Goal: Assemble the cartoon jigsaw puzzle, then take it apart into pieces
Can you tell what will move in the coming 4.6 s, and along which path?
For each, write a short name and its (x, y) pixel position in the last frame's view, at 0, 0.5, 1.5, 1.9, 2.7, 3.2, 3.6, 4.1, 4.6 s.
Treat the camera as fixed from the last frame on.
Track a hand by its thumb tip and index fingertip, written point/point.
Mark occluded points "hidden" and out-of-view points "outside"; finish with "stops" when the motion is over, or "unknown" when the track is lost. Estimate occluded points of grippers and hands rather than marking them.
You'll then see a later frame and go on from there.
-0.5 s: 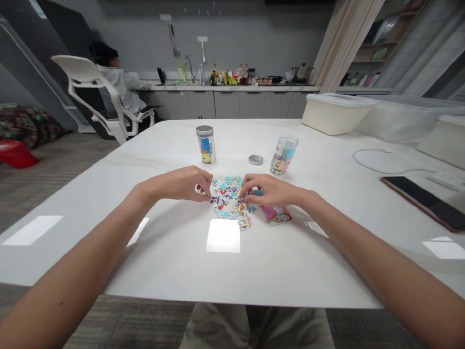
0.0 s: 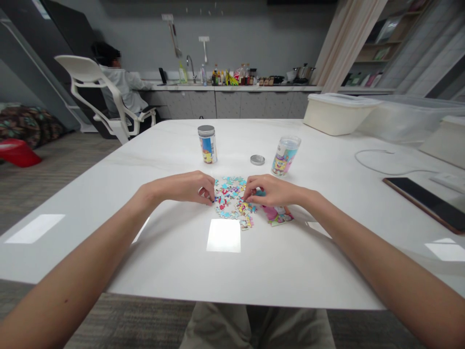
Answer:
pile of loose puzzle pieces: (233, 200) (232, 200) (235, 199) (239, 200) (239, 200) (239, 200) (241, 200) stops
left hand: (211, 203)/(213, 206) (203, 205)/(203, 203) (230, 213)/(237, 216) (229, 212)/(228, 216) (225, 212)/(236, 190) (231, 203)/(237, 185) (234, 205)/(239, 189) (235, 210)/(242, 199) (235, 210)/(241, 201)
right hand: (249, 200)/(246, 203) (250, 200)/(246, 203) (248, 211)/(246, 214) (256, 193)/(252, 192) (268, 209)/(264, 192) (266, 194)/(259, 194) (269, 191)/(261, 195) (263, 194)/(262, 194) (256, 192)/(257, 192)

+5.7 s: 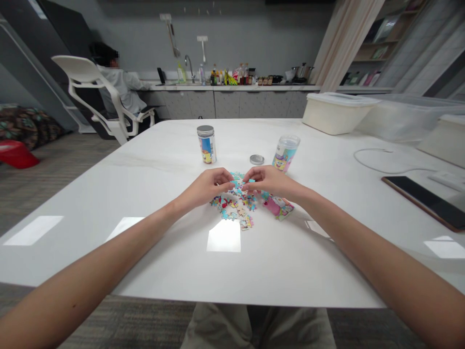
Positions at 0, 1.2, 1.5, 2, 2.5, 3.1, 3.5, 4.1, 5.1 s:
left hand: (236, 185)/(233, 185) (235, 195)/(235, 197) (227, 185)/(229, 186) (223, 186)/(221, 188) (235, 194)/(236, 180) (236, 196)/(241, 187) (233, 195)/(238, 187) (230, 195)/(238, 189) (220, 185)/(223, 183)
right hand: (242, 189)/(243, 185) (251, 194)/(250, 193) (252, 190)/(250, 189) (254, 188)/(247, 190) (257, 182)/(244, 183) (243, 183)/(237, 181) (241, 185)/(237, 183) (239, 189)/(231, 180) (254, 164)/(251, 176)

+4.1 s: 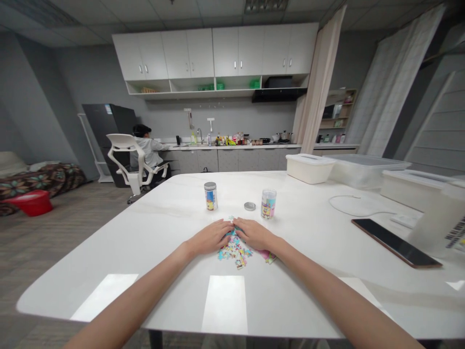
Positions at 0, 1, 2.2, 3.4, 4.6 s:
left hand: (229, 238)/(236, 232) (220, 229)/(223, 227) (219, 232)/(218, 228) (224, 234)/(231, 235) (224, 232)/(223, 235)
right hand: (236, 232)/(230, 225) (248, 211)/(245, 220) (243, 214)/(241, 224) (242, 229)/(236, 222) (239, 234)/(231, 229)

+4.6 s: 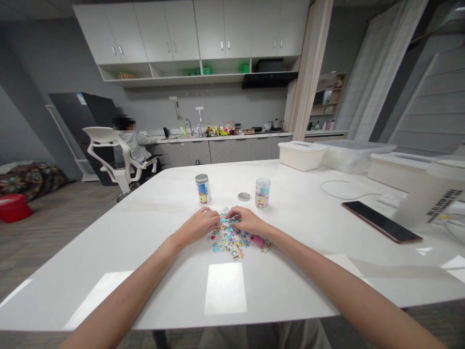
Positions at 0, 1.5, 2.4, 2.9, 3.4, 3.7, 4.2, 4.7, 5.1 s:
left hand: (219, 224)/(218, 227) (223, 222)/(220, 222) (225, 225)/(219, 223) (224, 225)/(219, 223) (222, 220)/(220, 220) (223, 221)/(220, 221) (214, 219)/(212, 222) (201, 230)/(203, 226) (209, 226)/(210, 224)
right hand: (235, 225)/(226, 221) (224, 218)/(225, 217) (223, 220)/(221, 216) (223, 221)/(223, 216) (223, 220)/(228, 219) (223, 220)/(224, 217) (229, 218)/(227, 215) (232, 223)/(228, 224) (233, 222)/(230, 223)

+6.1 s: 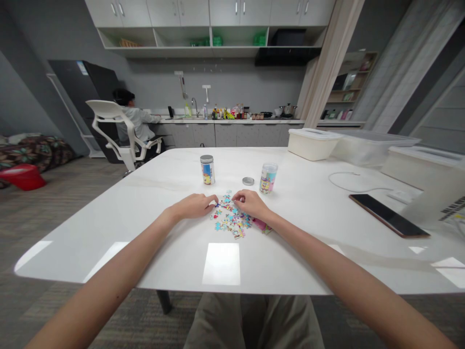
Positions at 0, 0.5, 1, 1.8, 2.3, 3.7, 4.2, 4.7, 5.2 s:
left hand: (213, 205)/(217, 203) (213, 206)/(214, 203) (212, 206)/(214, 204) (226, 213)/(231, 209) (225, 212)/(231, 205) (224, 208)/(230, 204) (226, 209)/(230, 205) (225, 207)/(227, 207) (225, 206)/(227, 207)

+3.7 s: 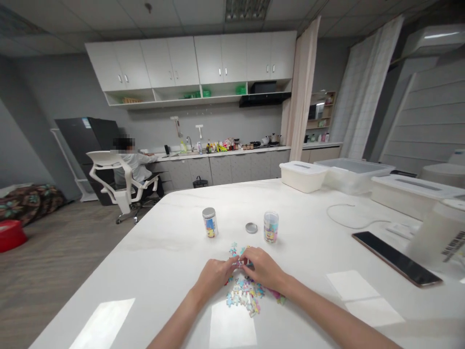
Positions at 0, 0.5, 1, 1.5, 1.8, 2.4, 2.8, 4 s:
left hand: (234, 266)/(239, 259) (235, 267)/(240, 261) (235, 265)/(236, 264) (234, 264)/(236, 264) (232, 263)/(231, 268) (220, 259)/(221, 262) (222, 261)/(223, 261) (223, 258)/(224, 256)
right hand: (243, 266)/(241, 265) (244, 264)/(242, 266) (243, 264)/(241, 267) (245, 258)/(243, 261) (245, 258)/(240, 250) (241, 263)/(236, 257) (241, 259)/(237, 256) (243, 266)/(239, 259)

